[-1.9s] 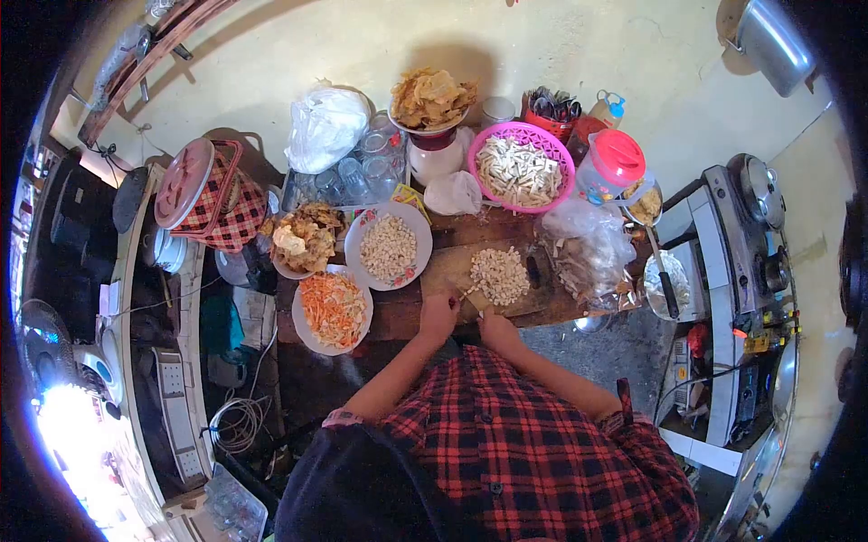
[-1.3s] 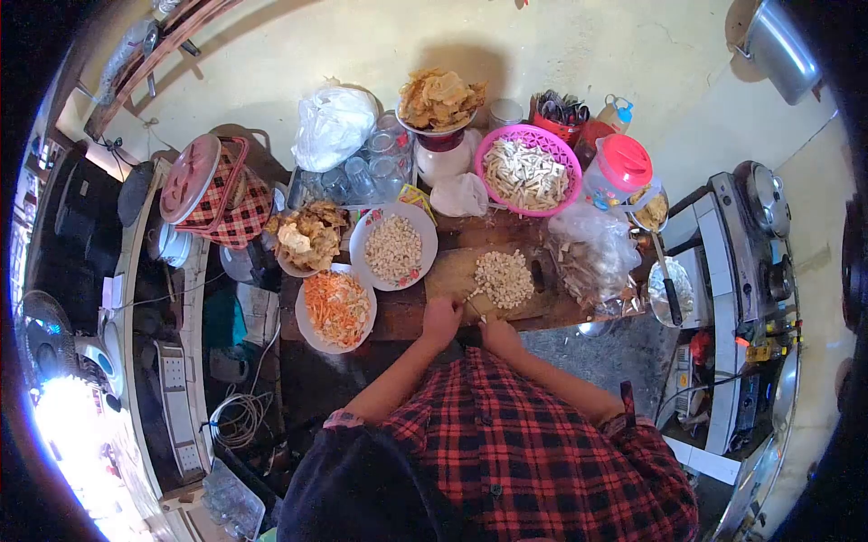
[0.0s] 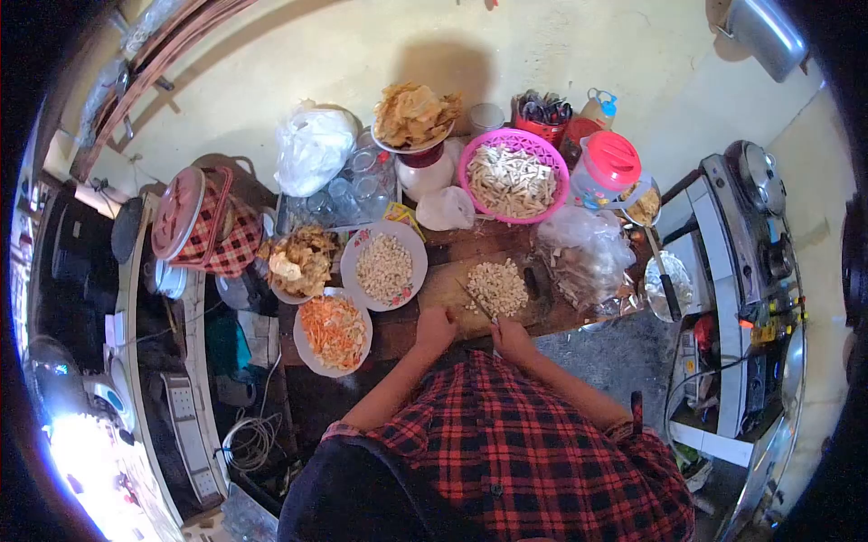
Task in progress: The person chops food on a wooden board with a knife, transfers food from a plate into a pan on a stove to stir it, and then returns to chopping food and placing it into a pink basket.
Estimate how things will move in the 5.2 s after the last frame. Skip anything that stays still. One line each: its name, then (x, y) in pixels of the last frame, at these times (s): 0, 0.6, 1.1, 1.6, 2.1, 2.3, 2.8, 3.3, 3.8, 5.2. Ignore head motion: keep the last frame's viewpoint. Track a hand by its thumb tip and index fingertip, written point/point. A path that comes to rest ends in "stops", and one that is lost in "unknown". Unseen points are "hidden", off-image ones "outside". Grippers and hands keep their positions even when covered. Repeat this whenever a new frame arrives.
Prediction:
kitchen knife: (483, 309) (536, 288) (536, 288) (484, 320) (480, 322) (482, 325) (480, 326) (474, 323) (467, 321) (463, 325)
pale food strip: hidden hidden (502, 192) (456, 283) (457, 313) (458, 315) (458, 317) (457, 319) (454, 317) (450, 321)
left hand: (455, 317)/(449, 318) (498, 239)/(493, 230) (507, 205)/(502, 197) (454, 286)/(455, 281) (458, 316)/(456, 309) (457, 319)/(456, 314) (455, 322)/(454, 319) (454, 321)/(453, 317) (453, 322)/(449, 319) (450, 322)/(442, 315)
right hand: (493, 326)/(501, 324) (537, 310)/(542, 311) (536, 305)/(540, 309) (493, 334)/(501, 332) (490, 339)/(499, 335) (490, 341)/(499, 337) (486, 340)/(495, 334) (481, 338)/(490, 332) (473, 334)/(483, 328) (470, 339)/(481, 333)

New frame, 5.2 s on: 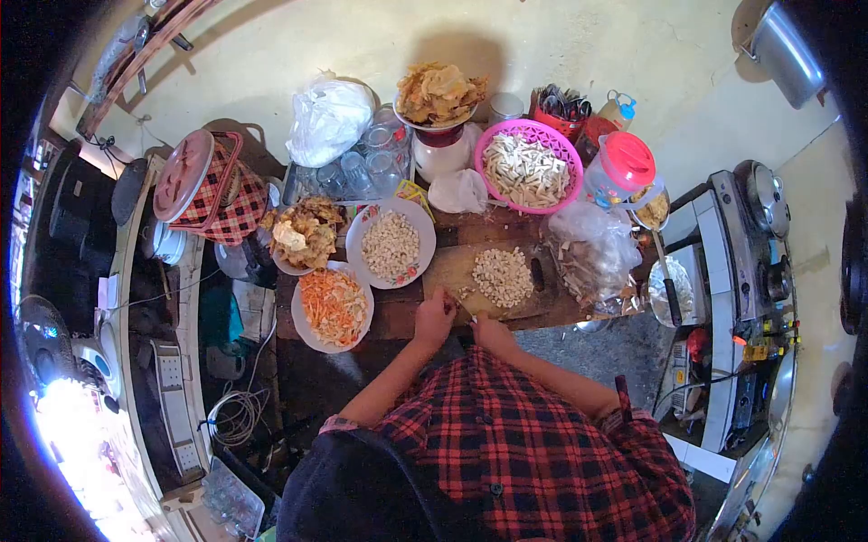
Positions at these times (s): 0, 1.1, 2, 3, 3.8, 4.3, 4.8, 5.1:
kitchen knife: (467, 310) (501, 287) (545, 269) (488, 297) (479, 308) stops
pale food strip: hidden hidden (516, 179) (460, 289) (456, 297) stops
left hand: (454, 305)/(448, 297) (471, 295)/(465, 287) (513, 192)/(510, 188) (454, 298)/(451, 295) (453, 303)/(451, 301) stops
right hand: (472, 324)/(484, 320) (507, 307)/(512, 310) (545, 289)/(546, 293) (498, 314)/(506, 314) (488, 321)/(497, 318) (483, 322)/(493, 316) (481, 323)/(492, 320) (476, 319)/(488, 316)

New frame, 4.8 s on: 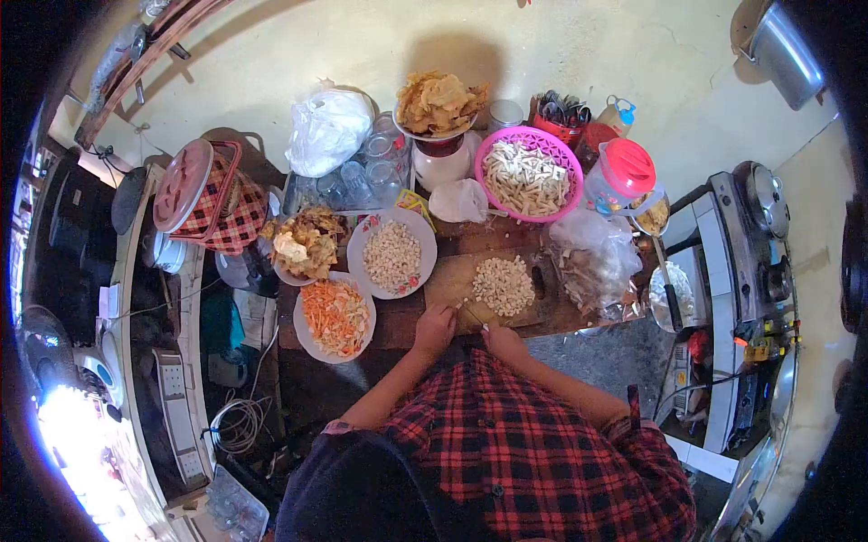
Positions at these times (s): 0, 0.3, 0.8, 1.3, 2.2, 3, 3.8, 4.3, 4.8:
kitchen knife: (477, 318) (475, 317) (474, 318) (471, 320) (468, 318) (464, 321) (506, 317) (554, 272) (578, 298)
left hand: (455, 317)/(452, 314) (454, 316)/(453, 313) (453, 317)/(452, 312) (453, 318)/(452, 313) (453, 321)/(451, 314) (452, 322)/(450, 316) (485, 323)/(503, 295) (475, 321)/(485, 295) (574, 386)/(580, 381)
right hand: (483, 332)/(494, 328) (478, 329)/(489, 325) (479, 330)/(489, 327) (478, 331)/(488, 329) (472, 330)/(483, 326) (467, 333)/(479, 329) (508, 331)/(519, 327) (558, 297)/(568, 287) (585, 404)/(602, 396)

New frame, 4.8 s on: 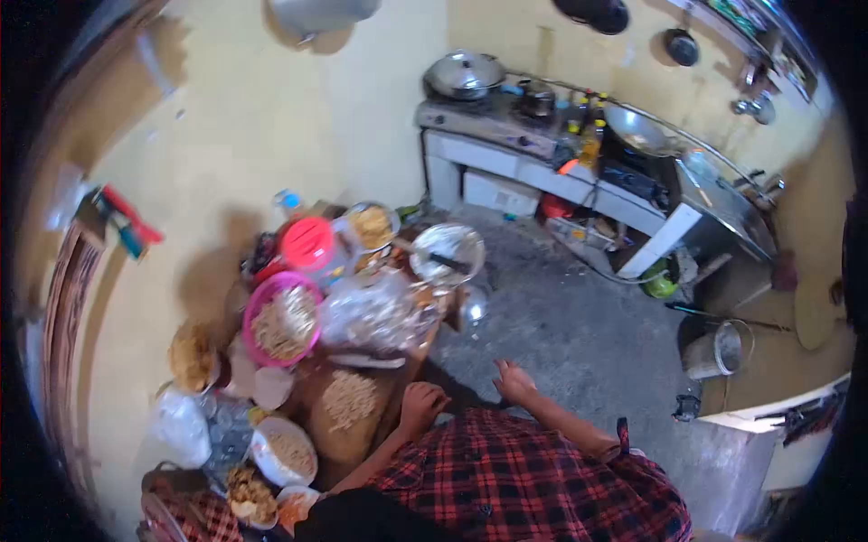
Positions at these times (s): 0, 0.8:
left hand: (447, 400)/(444, 394) (572, 274)/(569, 273)
right hand: (496, 381)/(500, 361) (632, 310)/(634, 311)

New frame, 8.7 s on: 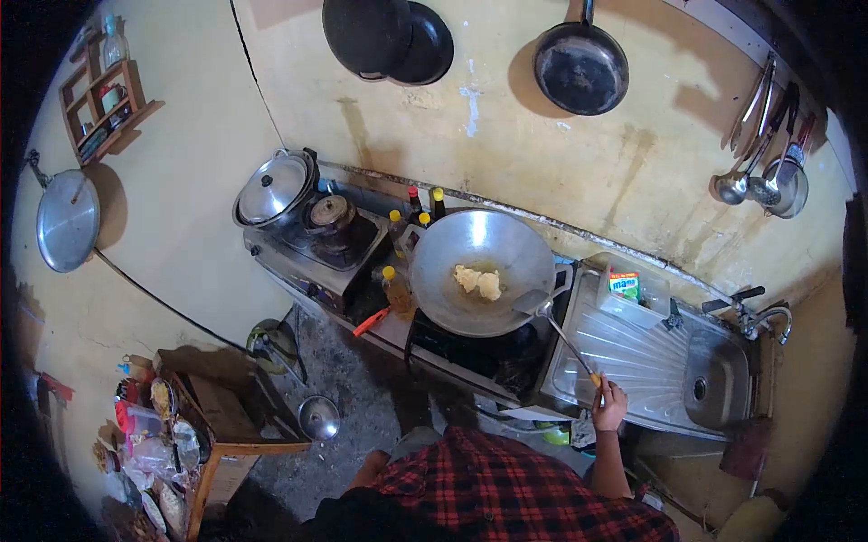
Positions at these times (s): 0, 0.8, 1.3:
right hand: (602, 391)/(605, 374) (487, 467)/(512, 460) (350, 518)/(361, 502)

